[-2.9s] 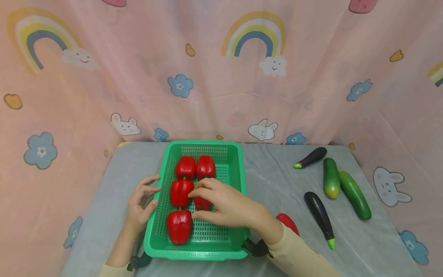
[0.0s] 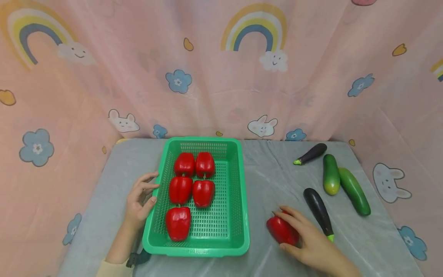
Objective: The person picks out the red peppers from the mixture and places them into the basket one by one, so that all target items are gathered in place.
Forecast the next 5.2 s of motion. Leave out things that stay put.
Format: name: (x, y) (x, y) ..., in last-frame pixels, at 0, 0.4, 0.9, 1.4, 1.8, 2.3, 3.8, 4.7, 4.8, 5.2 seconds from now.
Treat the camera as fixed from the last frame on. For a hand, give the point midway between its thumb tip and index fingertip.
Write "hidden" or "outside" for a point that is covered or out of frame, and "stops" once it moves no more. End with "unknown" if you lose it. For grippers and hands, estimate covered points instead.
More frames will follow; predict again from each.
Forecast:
red bell pepper: (282, 229) (285, 229) (284, 227) (282, 225) (281, 222) (280, 211) (246, 197) (223, 204) (221, 205) (213, 210)
right hand: (283, 227) (292, 228) (289, 226) (288, 223) (285, 218) (283, 209) (251, 194) (228, 203) (226, 205) (218, 208)

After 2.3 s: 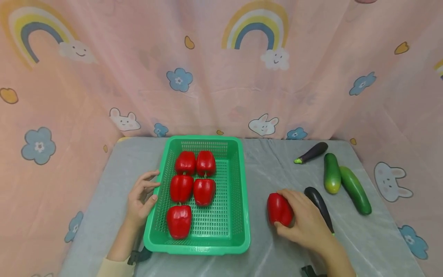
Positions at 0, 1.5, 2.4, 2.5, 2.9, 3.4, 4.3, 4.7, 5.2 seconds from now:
red bell pepper: (280, 210) (247, 195) (225, 203) (223, 204) (215, 208) (208, 215) (204, 219) stops
right hand: (284, 208) (252, 193) (229, 202) (226, 203) (219, 207) (213, 213) (208, 216) stops

